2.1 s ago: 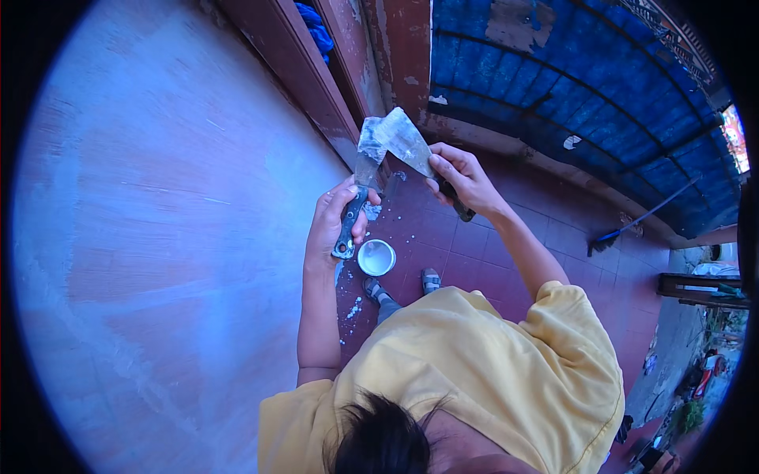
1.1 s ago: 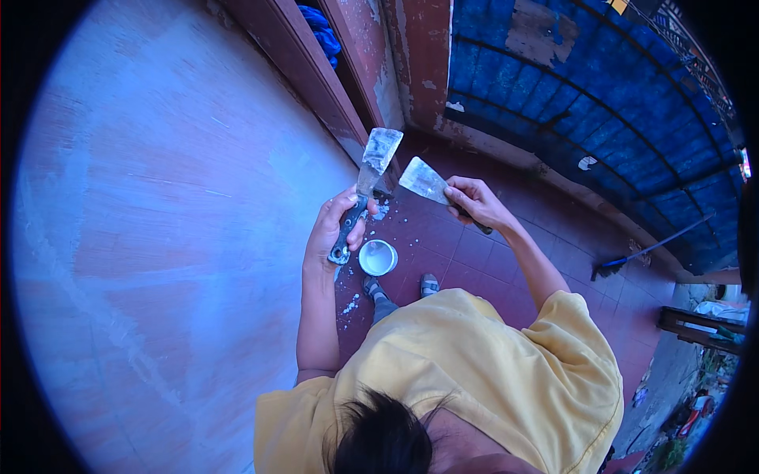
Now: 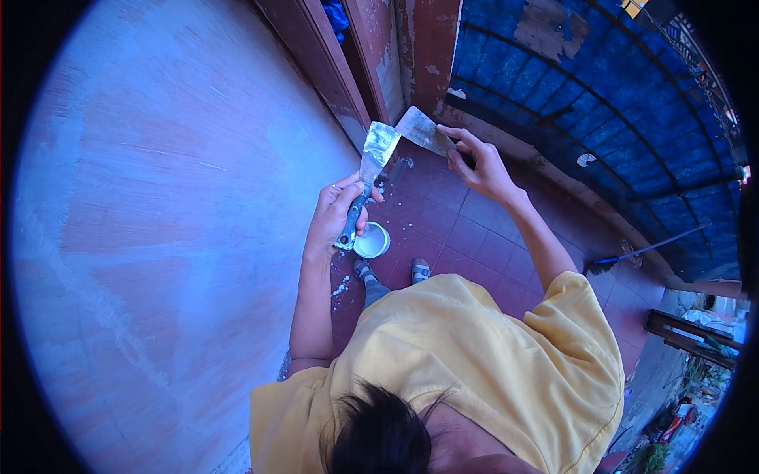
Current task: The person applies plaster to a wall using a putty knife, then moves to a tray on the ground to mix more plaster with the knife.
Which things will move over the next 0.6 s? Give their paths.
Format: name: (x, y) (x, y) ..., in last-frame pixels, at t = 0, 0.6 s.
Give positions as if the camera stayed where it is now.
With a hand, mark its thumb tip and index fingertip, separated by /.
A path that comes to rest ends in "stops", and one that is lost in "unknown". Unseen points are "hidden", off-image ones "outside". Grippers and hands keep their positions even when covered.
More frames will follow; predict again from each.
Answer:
putty knife with black handle: (446, 147) (414, 193)
left hand: (360, 179)/(376, 177) (352, 187)/(366, 191)
right hand: (456, 152)/(441, 125) (420, 190)/(405, 168)

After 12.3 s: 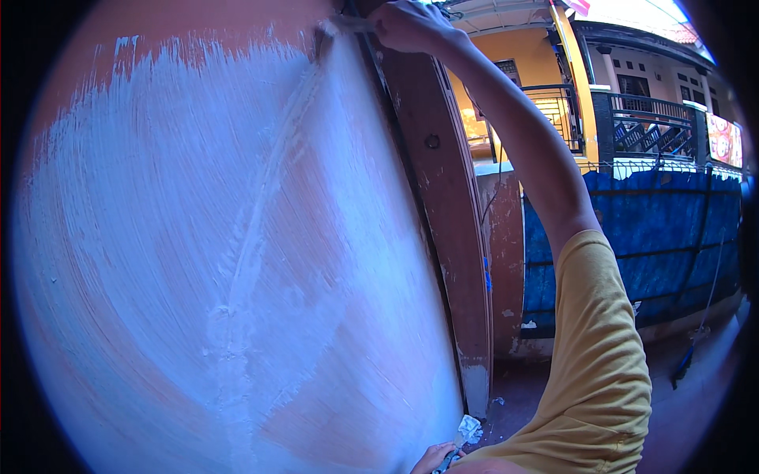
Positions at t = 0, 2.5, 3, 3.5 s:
putty knife with black handle: (370, 25) (359, 78) (371, 64) (346, 80)
right hand: (381, 29)/(376, 24) (369, 87)/(351, 64) (378, 78)/(364, 56) (367, 90)/(351, 73)

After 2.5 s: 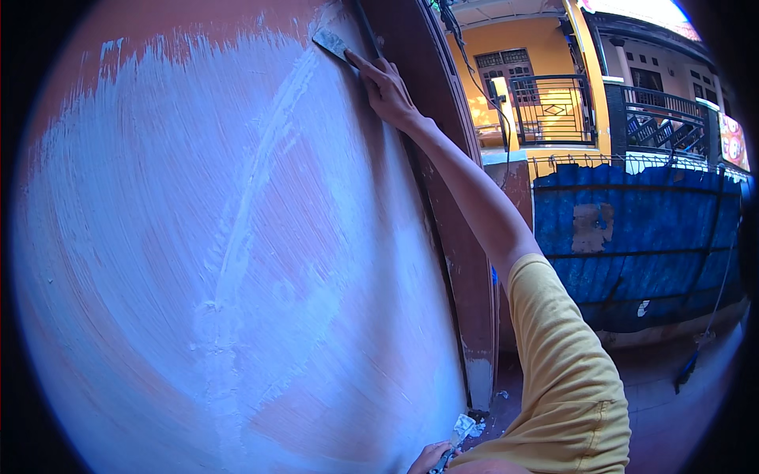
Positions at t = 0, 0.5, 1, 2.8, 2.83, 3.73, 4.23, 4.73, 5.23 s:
putty knife with black handle: (356, 64) (368, 50) (341, 66) (357, 69) (359, 63) (344, 68) (349, 60) stops
right hand: (367, 73)/(347, 50) (376, 64)/(361, 41) (362, 76)/(346, 58) (378, 87)/(354, 62) (383, 84)/(359, 55) (362, 83)/(340, 58) (362, 77)/(343, 51) (366, 81)/(349, 54) (366, 84)/(344, 55)

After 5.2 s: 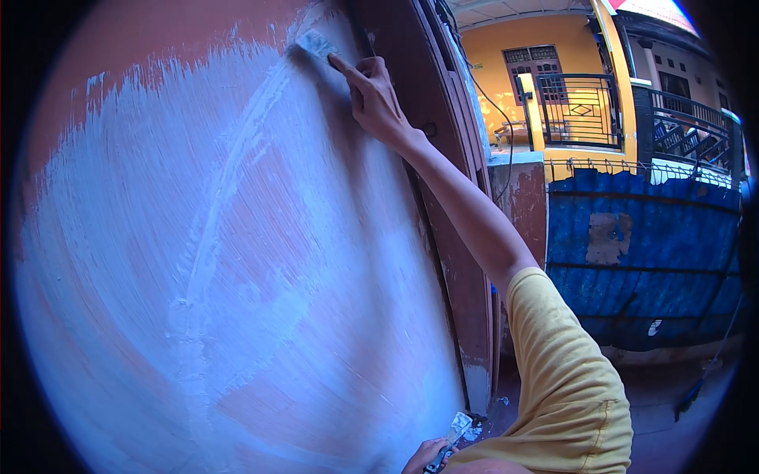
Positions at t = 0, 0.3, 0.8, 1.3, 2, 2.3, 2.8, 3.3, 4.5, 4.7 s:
putty knife with dark gray-green handle: (449, 444) (450, 444) (448, 445) (448, 450) (442, 459) (435, 464) (433, 459) (434, 454) (440, 449) (445, 446)
putty knife with black handle: (337, 62) (349, 65) (332, 57) (338, 13) (356, 25) (332, 43) (385, 87) (350, 31) (307, 35) (330, 19)
left hand: (447, 438)/(455, 445) (446, 439)/(455, 445) (446, 441)/(455, 447) (446, 444)/(455, 451) (442, 454)/(449, 461) (434, 459)/(442, 466) (430, 456)/(437, 462) (433, 449)/(441, 455) (440, 443)/(448, 449) (444, 440)/(453, 446)
right hand: (358, 84)/(332, 56) (366, 86)/(344, 56) (353, 75)/(322, 52) (352, 29)/(339, 15) (378, 23)/(352, 11) (351, 55)/(335, 40) (380, 72)/(371, 64) (364, 32)/(376, 15) (313, 32)/(306, 2) (306, 10)/outside

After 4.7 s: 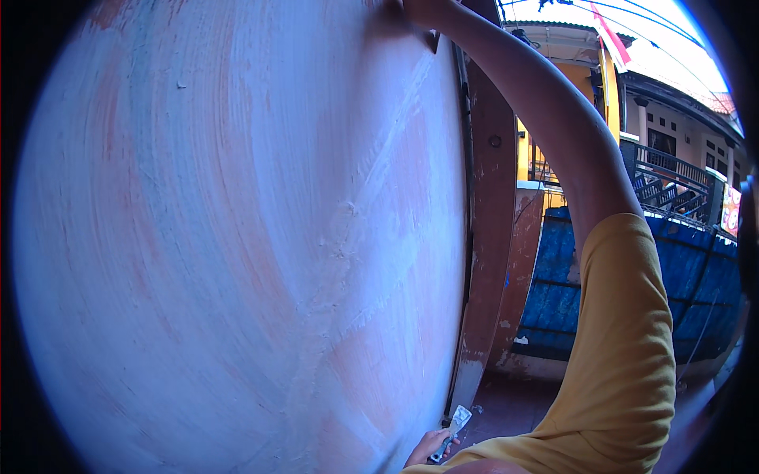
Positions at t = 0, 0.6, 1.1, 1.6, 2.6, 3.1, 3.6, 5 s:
putty knife with dark gray-green handle: (449, 436) (453, 439) (451, 444) (447, 446) (446, 443) (558, 408) (644, 427) hidden
putty knife with black handle: (434, 36) (427, 31) (445, 34) (440, 61) (505, 169) (592, 406) (648, 471) hidden
left hand: (449, 430)/(457, 436) (454, 431)/(461, 439) (452, 437)/(458, 444) (447, 441)/(454, 450) (447, 437)/(452, 444) (560, 403)/(562, 412) (648, 422)/(647, 430) (660, 409)/(658, 414)
right hand: (420, 20)/(426, 8) (400, 11)/(403, 4) (450, 37)/(442, 23) (447, 72)/(438, 55) (511, 177)/(502, 162) (591, 413)/(597, 396) outside/(652, 462) unknown

